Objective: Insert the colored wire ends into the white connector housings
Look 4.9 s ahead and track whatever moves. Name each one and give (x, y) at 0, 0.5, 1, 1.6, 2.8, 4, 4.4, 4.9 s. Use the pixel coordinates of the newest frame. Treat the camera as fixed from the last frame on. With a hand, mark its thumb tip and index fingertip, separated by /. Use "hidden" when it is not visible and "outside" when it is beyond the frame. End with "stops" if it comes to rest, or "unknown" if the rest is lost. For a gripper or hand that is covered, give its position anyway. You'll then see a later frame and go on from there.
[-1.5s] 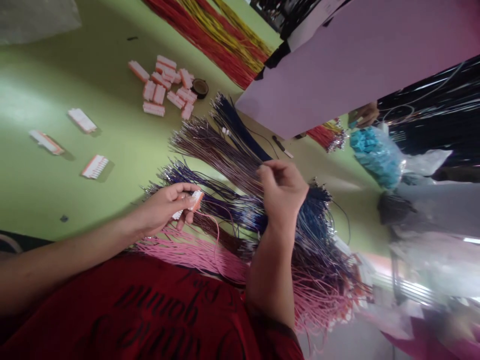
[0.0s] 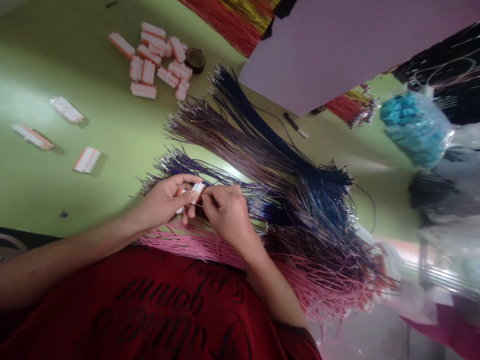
white and orange connector housing: (180, 209) (180, 211) (181, 207) (182, 206) (180, 206) (181, 207) (180, 206) (177, 197)
pink wire: hidden hidden (219, 214) (220, 217) (204, 204) (203, 205) (205, 204) hidden
dark blue wire: hidden hidden (258, 135) (263, 132) (208, 191) (207, 192) (210, 192) hidden
left hand: (207, 193)/(201, 184) (210, 197)/(200, 185) (210, 188)/(200, 183) (208, 187)/(201, 183) (206, 192)/(199, 180) (211, 191)/(201, 183) (210, 191)/(202, 181) (197, 190)/(195, 177)
right hand: (206, 193)/(204, 210) (205, 195)/(202, 209) (266, 139)/(259, 138) (271, 136)/(263, 135) (215, 191)/(209, 199) (209, 193)/(204, 200) (212, 196)/(208, 196) unknown

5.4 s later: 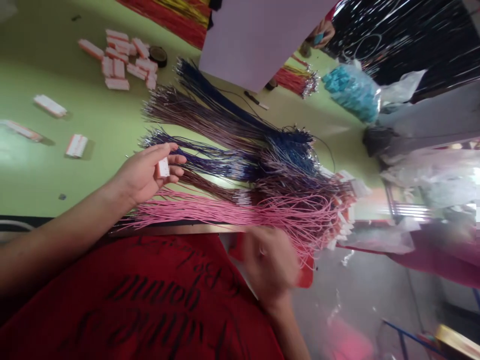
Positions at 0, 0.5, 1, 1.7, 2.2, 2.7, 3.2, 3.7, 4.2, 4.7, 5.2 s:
white and orange connector housing: (163, 167) (159, 169) (170, 173) (175, 180) (175, 181) (175, 184) (172, 185) (179, 201) (182, 206) (178, 174) (179, 175)
pink wire: hidden hidden (188, 189) (185, 192) (184, 193) (181, 197) (194, 204) (192, 225) (194, 228) (195, 193) (195, 193)
reddish-brown wire: hidden hidden hidden hidden hidden hidden (205, 181) (207, 183) (200, 178) (193, 173) (192, 171)
left hand: (172, 149)/(173, 146) (159, 167)/(164, 153) (181, 178)/(174, 167) (182, 179)/(180, 171) (187, 182)/(180, 177) (189, 185)/(181, 179) (182, 186)/(175, 181) (189, 204)/(187, 200) (195, 207)/(192, 204) (187, 173)/(183, 170) (188, 172)/(184, 171)

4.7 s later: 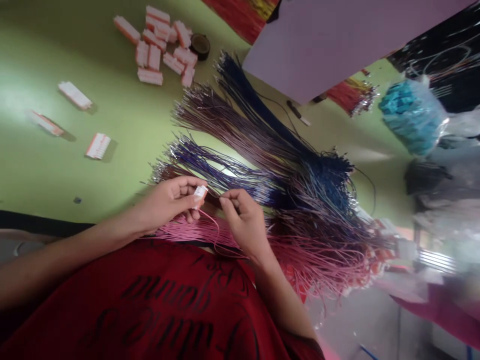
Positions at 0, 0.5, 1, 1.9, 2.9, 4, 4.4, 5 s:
white and orange connector housing: (199, 195) (200, 196) (201, 199) (203, 204) (210, 199) (203, 189) (203, 191) (207, 177)
pink wire: (215, 222) (214, 222) (215, 228) (217, 230) (222, 222) (216, 211) (212, 209) (224, 199)
purple wire: hidden hidden hidden hidden (228, 206) (216, 188) (211, 187) hidden
left hand: (211, 200)/(204, 188) (211, 200)/(205, 189) (211, 202)/(207, 190) (212, 206)/(210, 194) (222, 200)/(215, 188) (211, 188)/(208, 180) (214, 193)/(208, 183) (221, 177)/(210, 169)
right hand: (221, 197)/(219, 200) (224, 199)/(216, 203) (218, 197)/(212, 204) (211, 198)/(214, 205) (237, 206)/(235, 209) (225, 189)/(217, 195) (216, 188)/(209, 195) (254, 154)/(246, 155)

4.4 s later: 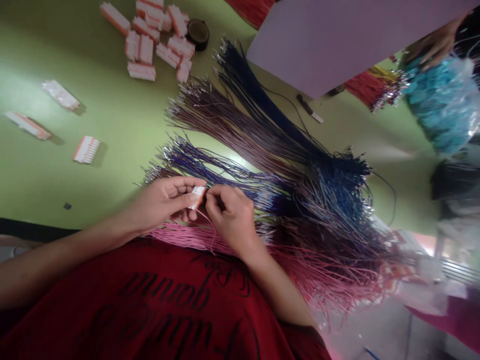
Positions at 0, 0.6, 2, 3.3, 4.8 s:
white and orange connector housing: (197, 197) (201, 183) stops
pink wire: (206, 217) (219, 207) (216, 208) (209, 205) (216, 208)
gray-brown wire: hidden (252, 157) (223, 188) (212, 187) hidden
left hand: (207, 201)/(204, 188) (215, 184)/(205, 173) (208, 180)/(206, 170) (208, 184)/(207, 173) (212, 181)/(207, 175)
right hand: (211, 194)/(204, 200) (256, 155)/(247, 156) (235, 191)/(224, 194) (220, 187)/(211, 195) (301, 123)/(290, 122)

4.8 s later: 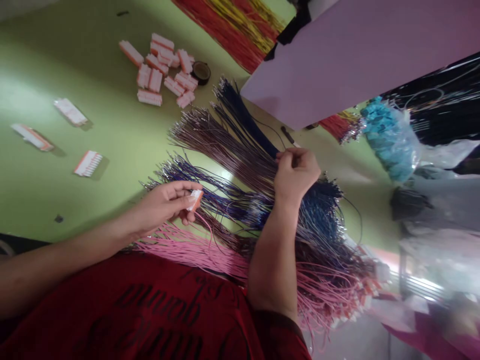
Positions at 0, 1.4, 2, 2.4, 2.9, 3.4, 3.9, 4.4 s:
pink wire: (209, 224) (209, 223) (210, 223) (211, 228) (211, 224) (206, 221) (205, 222) (199, 221)
dark blue wire: (275, 157) (269, 146) (291, 166) (277, 163) (209, 211) (208, 206) (208, 204) (204, 200)
left hand: (207, 199)/(201, 191) (203, 198)/(202, 190) (205, 199)/(203, 190) (208, 201)/(205, 192) (208, 202)/(206, 190) stops
right hand: (284, 151)/(275, 149) (275, 151)/(270, 149) (294, 161)/(287, 160) (279, 161)/(279, 171) (212, 216)/(205, 220) (217, 209)/(207, 216) (216, 206)/(207, 214) (206, 205)/(198, 210)

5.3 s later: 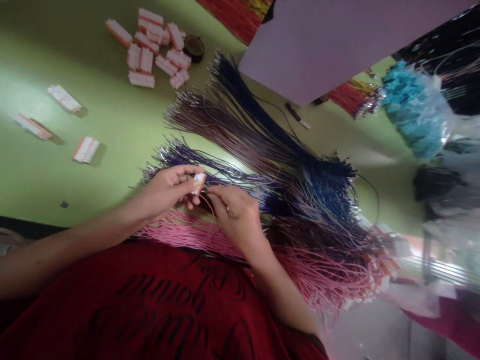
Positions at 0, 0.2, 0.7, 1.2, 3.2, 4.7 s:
handful of white and orange connector housings: (141, 65) (141, 65) (141, 65) (141, 65) (104, 89) (170, 223)
pink wire: hidden hidden hidden hidden (220, 246) (192, 225)
left hand: (210, 181)/(206, 173) (209, 182)/(205, 174) (210, 183)/(206, 173) (211, 186)/(206, 176) (101, 77)/(137, 81) (186, 219)/(190, 194)
right hand: (215, 193)/(205, 197) (218, 190)/(209, 194) (218, 189)/(211, 199) (208, 188)/(203, 195) (227, 248)/(218, 252) (199, 230)/(189, 238)

